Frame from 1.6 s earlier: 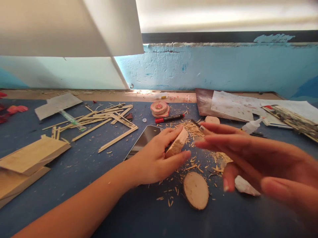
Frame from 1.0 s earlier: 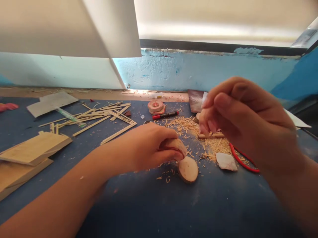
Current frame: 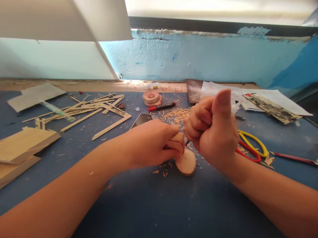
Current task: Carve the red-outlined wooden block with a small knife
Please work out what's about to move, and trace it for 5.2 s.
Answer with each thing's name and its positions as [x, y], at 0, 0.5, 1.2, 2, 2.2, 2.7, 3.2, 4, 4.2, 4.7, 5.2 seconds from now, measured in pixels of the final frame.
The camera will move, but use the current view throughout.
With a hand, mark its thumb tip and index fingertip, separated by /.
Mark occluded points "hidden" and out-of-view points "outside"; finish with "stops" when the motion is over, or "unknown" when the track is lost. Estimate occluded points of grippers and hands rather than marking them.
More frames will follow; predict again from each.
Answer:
small wooden-handled carving knife: [191, 140] [200, 124] [198, 126] [188, 137] [191, 135] [194, 128] [194, 128] [198, 127] [199, 127] [193, 133] [194, 131]
left hand: [176, 151]/[176, 158] [175, 151]/[175, 157] [173, 151]/[174, 154] [174, 152]/[173, 154] [174, 152]/[173, 154] [176, 152]/[172, 153] [176, 153]/[176, 153] [176, 152]/[171, 152] stops
right hand: [232, 69]/[218, 119] [219, 87]/[199, 124] [210, 97]/[202, 98] [194, 109]/[190, 111] [200, 107]/[194, 106] [210, 101]/[199, 104] [209, 96]/[199, 101] unknown

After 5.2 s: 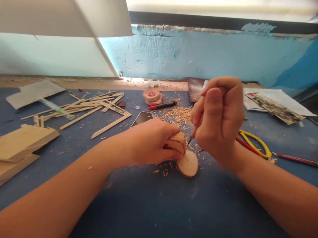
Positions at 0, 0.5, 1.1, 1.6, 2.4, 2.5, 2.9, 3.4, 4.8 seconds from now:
red-outlined wooden block: [178, 143] [178, 143] [177, 144] [177, 144] [178, 143] [177, 143] [166, 136] [165, 135] [167, 145]
small wooden-handled carving knife: [195, 131] [197, 129] [188, 140] [189, 140] [196, 133] [199, 133] [202, 122] [194, 155] [199, 137]
left hand: [175, 152]/[171, 153] [175, 152]/[171, 153] [176, 154]/[170, 154] [176, 154]/[171, 154] [176, 154]/[168, 153] [175, 152]/[169, 152] [173, 146]/[168, 124] [163, 147]/[171, 129] [172, 158]/[172, 144]
right hand: [205, 98]/[197, 102] [204, 105]/[195, 107] [201, 103]/[196, 109] [200, 106]/[197, 110] [206, 102]/[201, 108] [209, 99]/[203, 106] [200, 96]/[199, 97] [182, 111]/[195, 132] [192, 110]/[207, 146]

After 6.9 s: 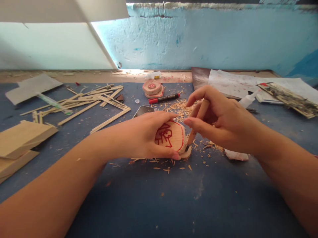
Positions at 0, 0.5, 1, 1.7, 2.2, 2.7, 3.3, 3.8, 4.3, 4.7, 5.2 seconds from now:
red-outlined wooden block: [170, 138] [171, 138] [172, 136] [165, 138] [154, 123] [166, 135] [171, 137] [165, 126] [169, 127] [171, 126] [172, 128]
small wooden-handled carving knife: [197, 124] [204, 121] [203, 125] [201, 130] [186, 125] [183, 120] [194, 126] [201, 126] [199, 125] [191, 121] [203, 125]
left hand: [180, 157]/[179, 121] [170, 153]/[179, 122] [182, 148]/[179, 119] [176, 105]/[167, 120] [150, 78]/[152, 107] [166, 92]/[162, 117] [185, 146]/[175, 124] [172, 140]/[172, 128] [177, 145]/[184, 136] [177, 144]/[189, 137] [178, 145]/[189, 137]
right hand: [187, 122]/[188, 111] [197, 122]/[202, 121] unknown

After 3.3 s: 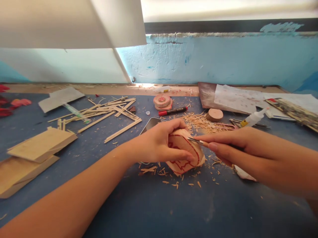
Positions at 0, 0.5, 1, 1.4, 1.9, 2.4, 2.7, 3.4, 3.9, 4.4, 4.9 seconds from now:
red-outlined wooden block: [184, 152] [178, 141] [182, 142] [183, 141] [185, 143] [184, 143] [185, 141] [187, 143] [189, 136] [183, 125] [182, 130]
small wooden-handled carving knife: [207, 144] [213, 145] [211, 144] [204, 139] [215, 144] [221, 145] [220, 142] [221, 135] [223, 137] [210, 141] [221, 128]
oval wood slice with bark edge: [201, 157] [201, 157] [201, 157] [201, 157] [201, 157] [201, 157] [201, 157] [201, 157] [201, 157] [197, 147] [186, 151]
left hand: [198, 163]/[186, 140] [184, 155]/[183, 143] [189, 161]/[196, 152] [189, 160]/[200, 153] [191, 161]/[201, 154] [191, 160]/[201, 152] [190, 159]/[202, 152] [195, 162]/[204, 155] [203, 161]/[192, 122] [195, 129]/[189, 126] [190, 127]/[181, 123]
right hand: [208, 149]/[190, 154] [214, 153]/[194, 148] [213, 153]/[195, 149] [207, 151]/[191, 151] [220, 150]/[203, 144] [226, 149]/[212, 147] [217, 149]/[202, 147] [208, 137]/[196, 133] [200, 134]/[195, 128] [201, 158]/[198, 148] [208, 141]/[200, 119]

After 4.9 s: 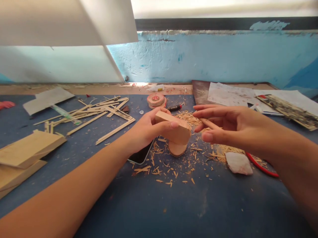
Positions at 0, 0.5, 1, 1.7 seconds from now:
red-outlined wooden block: [174, 128] [178, 131] [178, 137] [174, 133]
small wooden-handled carving knife: [211, 125] [230, 114] [238, 87] [224, 97]
left hand: [181, 124]/[173, 121] [176, 119]/[183, 120] [182, 124]/[183, 129] [181, 152]/[186, 127]
right hand: [198, 138]/[191, 117] [210, 111]/[211, 126] [240, 19]/[220, 112] [200, 71]/[221, 108]

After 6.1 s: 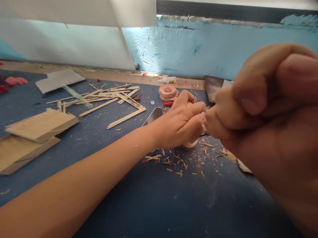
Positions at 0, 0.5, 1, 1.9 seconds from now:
left hand: [208, 113]/[201, 128] [208, 112]/[200, 128] [208, 113]/[204, 127] [203, 110]/[195, 124]

